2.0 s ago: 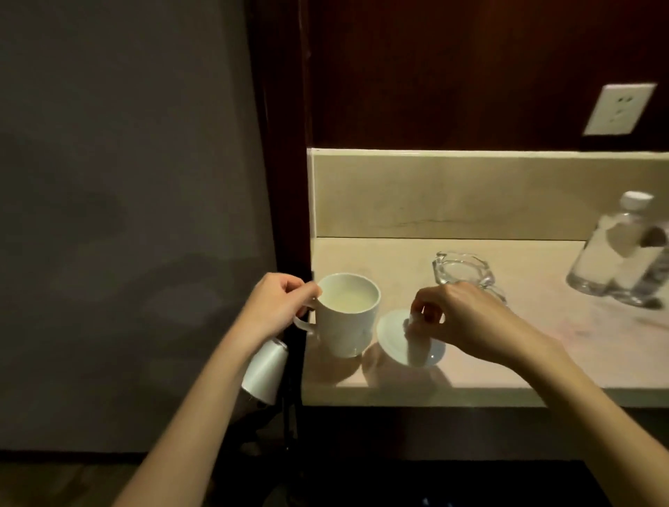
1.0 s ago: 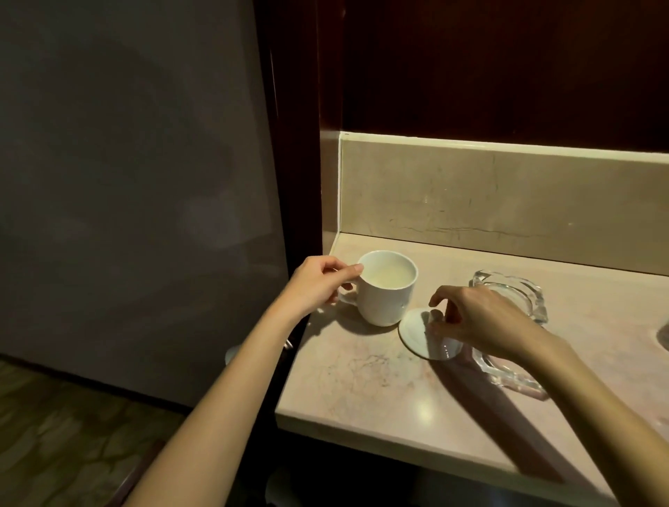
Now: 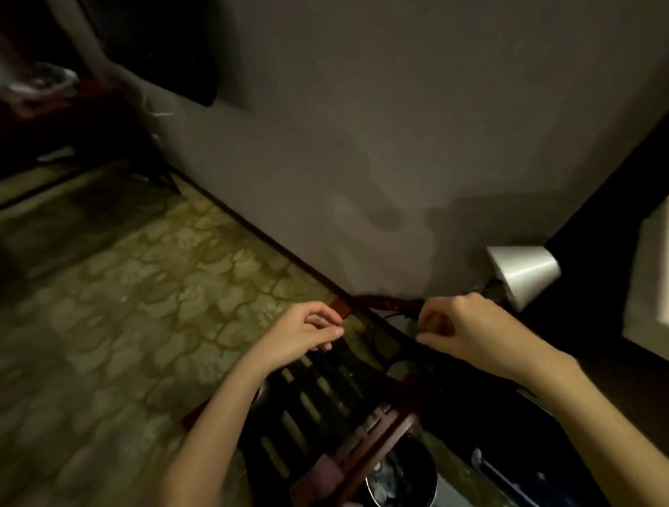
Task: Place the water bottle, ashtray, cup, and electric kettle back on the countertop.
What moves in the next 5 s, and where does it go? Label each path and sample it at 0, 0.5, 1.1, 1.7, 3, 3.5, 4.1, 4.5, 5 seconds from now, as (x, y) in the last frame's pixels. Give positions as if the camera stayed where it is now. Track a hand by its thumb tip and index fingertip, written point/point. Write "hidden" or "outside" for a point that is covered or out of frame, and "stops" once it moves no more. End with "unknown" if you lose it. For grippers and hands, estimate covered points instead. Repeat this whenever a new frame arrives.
steel electric kettle with black handle: hidden (234, 389) (234, 389) (249, 381) (586, 189) outside hidden hidden outside
left hand: (342, 331)/(342, 327) (209, 407)/(210, 404) (238, 414)/(241, 423) (263, 398)/(269, 399) (600, 225)/(585, 232) outside unknown
right hand: (413, 339)/(420, 330) (274, 393)/(280, 388) (269, 424)/(272, 420) (275, 433)/(275, 405) (511, 291)/(499, 260) outside outside outside outside

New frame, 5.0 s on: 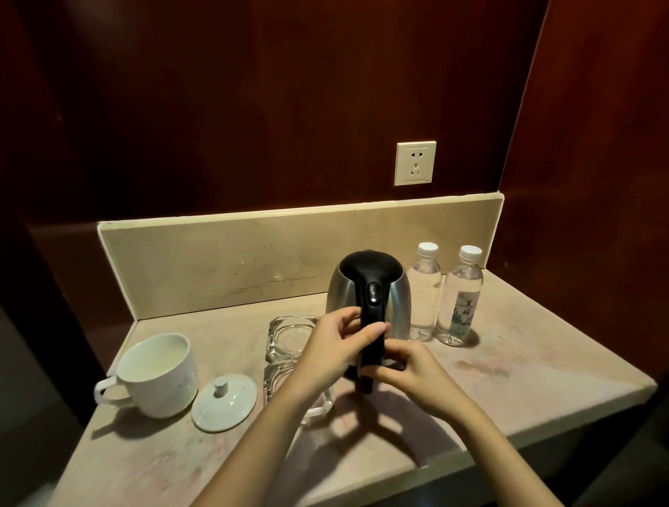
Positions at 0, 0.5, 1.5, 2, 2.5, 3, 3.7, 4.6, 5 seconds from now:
steel electric kettle with black handle: (369, 308) (363, 296) (365, 280) stops
clear water bottle with white cap: (423, 293) (423, 293) (423, 293) (423, 293) (420, 295) (415, 298) (468, 254) stops
clear water bottle with white cap: (461, 297) (461, 297) (461, 297) (461, 297) (461, 297) (462, 298) (499, 250) (489, 246) (493, 244)
left hand: (380, 327)/(382, 322) (346, 347)/(348, 332) (443, 391)/(431, 369) (452, 348)/(425, 328) (448, 259)/(437, 233) (429, 267)/(434, 252) (481, 225)/(484, 212) (485, 220)/(477, 207) (488, 219)/(475, 214)
right hand: (366, 369)/(357, 355) (355, 342)/(353, 335) (481, 376)/(467, 362) (501, 355)/(486, 344) (475, 258)/(466, 240) (465, 260)/(456, 244) (507, 214)/(500, 203) (501, 218)/(500, 204) (507, 296)/(501, 284)

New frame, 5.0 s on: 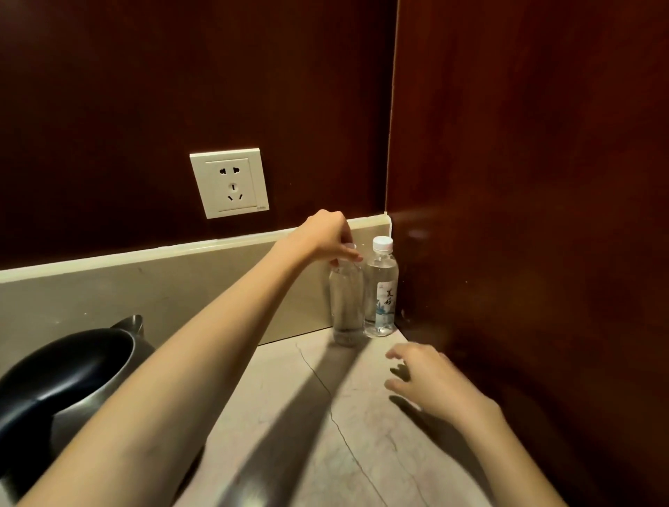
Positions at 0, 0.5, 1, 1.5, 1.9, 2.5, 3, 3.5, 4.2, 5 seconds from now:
left hand: (363, 257)/(350, 249) (362, 260)/(353, 246) (354, 264)/(363, 243) (353, 263)/(365, 247) (353, 266)/(360, 238) (294, 411)/(302, 369) outside outside outside outside
right hand: (382, 380)/(382, 354) (386, 407)/(382, 376) (387, 407)/(382, 376) (387, 406)/(381, 375) (387, 407)/(381, 377) (333, 439)/(328, 411) outside outside outside outside

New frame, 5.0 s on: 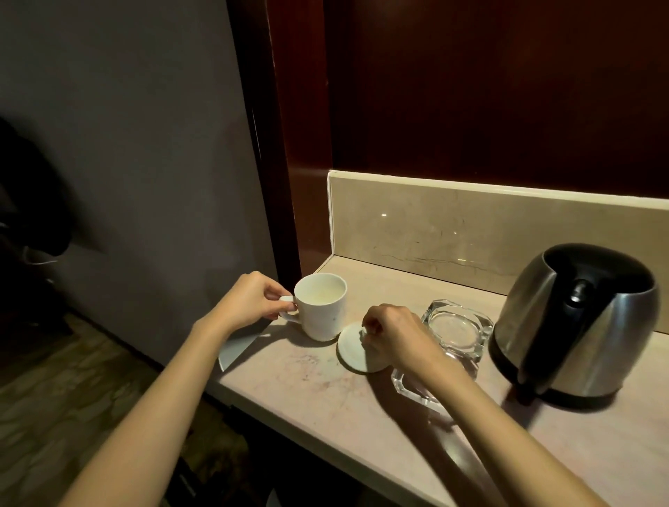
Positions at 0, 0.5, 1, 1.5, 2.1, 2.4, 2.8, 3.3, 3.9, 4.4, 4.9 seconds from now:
white ceramic mug: (321, 306) (320, 305) (431, 372) outside outside outside outside outside outside outside outside
white ceramic mug lid: (363, 348) (389, 339) (559, 374) outside outside outside outside outside outside outside outside
left hand: (295, 306)/(296, 301) (288, 303)/(292, 298) (396, 364)/(397, 355) outside outside outside outside outside outside outside outside
right hand: (364, 328)/(363, 321) (389, 320)/(388, 315) (566, 349)/(550, 329) outside outside outside outside outside outside outside outside

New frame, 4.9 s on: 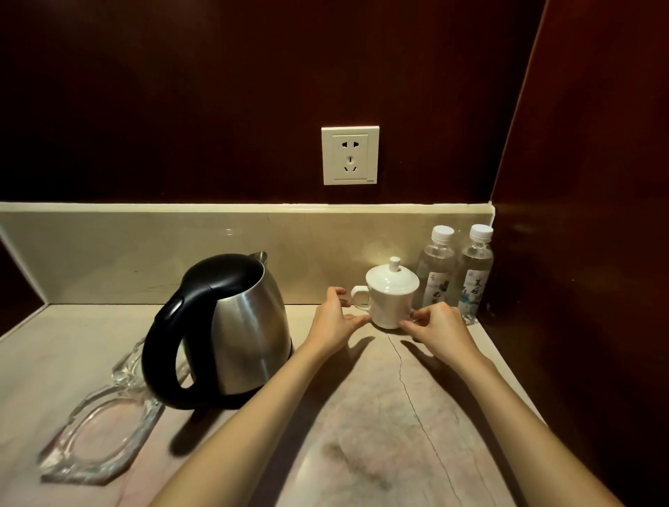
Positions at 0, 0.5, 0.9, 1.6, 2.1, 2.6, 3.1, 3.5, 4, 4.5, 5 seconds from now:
square glass ashtray: (102, 434) (102, 434) (102, 434) (102, 434) (88, 433) (11, 381) (23, 364) (31, 337) (38, 319) stops
left hand: (371, 316)/(345, 291) (314, 417)/(314, 401) (190, 486)/(205, 456) (73, 424)/(53, 417) (91, 412)/(71, 418) (21, 365)/outside (22, 354)/(1, 369) outside outside (39, 371)/(30, 381) (148, 354)/(136, 358)
right hand: (398, 321)/(407, 330) (341, 387)/(339, 384) (248, 442)/(255, 422) (176, 472)/(195, 464) (93, 439)/(139, 441) (49, 373)/(54, 384) (65, 357)/(60, 372) (72, 335)/(67, 345) (71, 316)/(74, 325) (92, 316)/(95, 325) (107, 377)/(107, 392)

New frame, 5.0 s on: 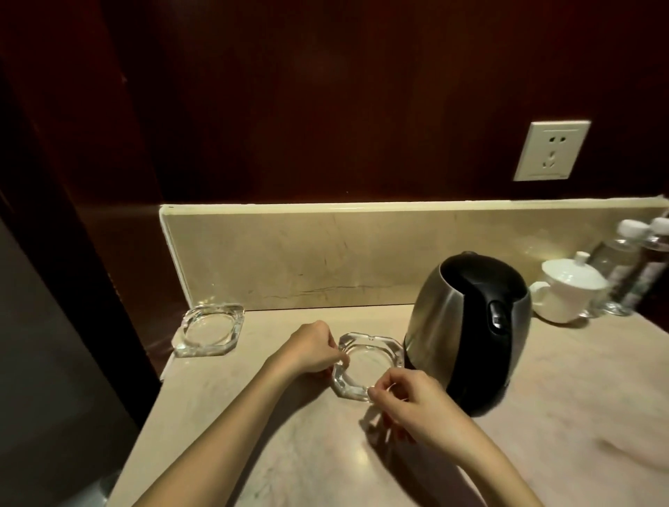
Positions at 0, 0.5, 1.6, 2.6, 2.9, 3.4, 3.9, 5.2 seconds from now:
steel electric kettle with black handle: (468, 331) (468, 331) (468, 331) (468, 331) (468, 331) (459, 329) (453, 330) (450, 299)
square glass ashtray: (368, 365) (318, 386) (270, 359) (270, 326) stops
left hand: (350, 361)/(337, 366) (296, 372)/(291, 382) (235, 370)/(227, 383) (253, 381)/(248, 379) (306, 373)/(303, 373) (522, 399)/(489, 367) (499, 392)/(491, 370) (423, 290)/(430, 273)
right hand: (366, 388)/(374, 403) (352, 381)/(365, 397) (290, 350)/(293, 364) (295, 327)/(308, 340) (319, 387)/(329, 397) (455, 474)/(460, 482) (541, 484)/(577, 506) (496, 329)/(522, 285)

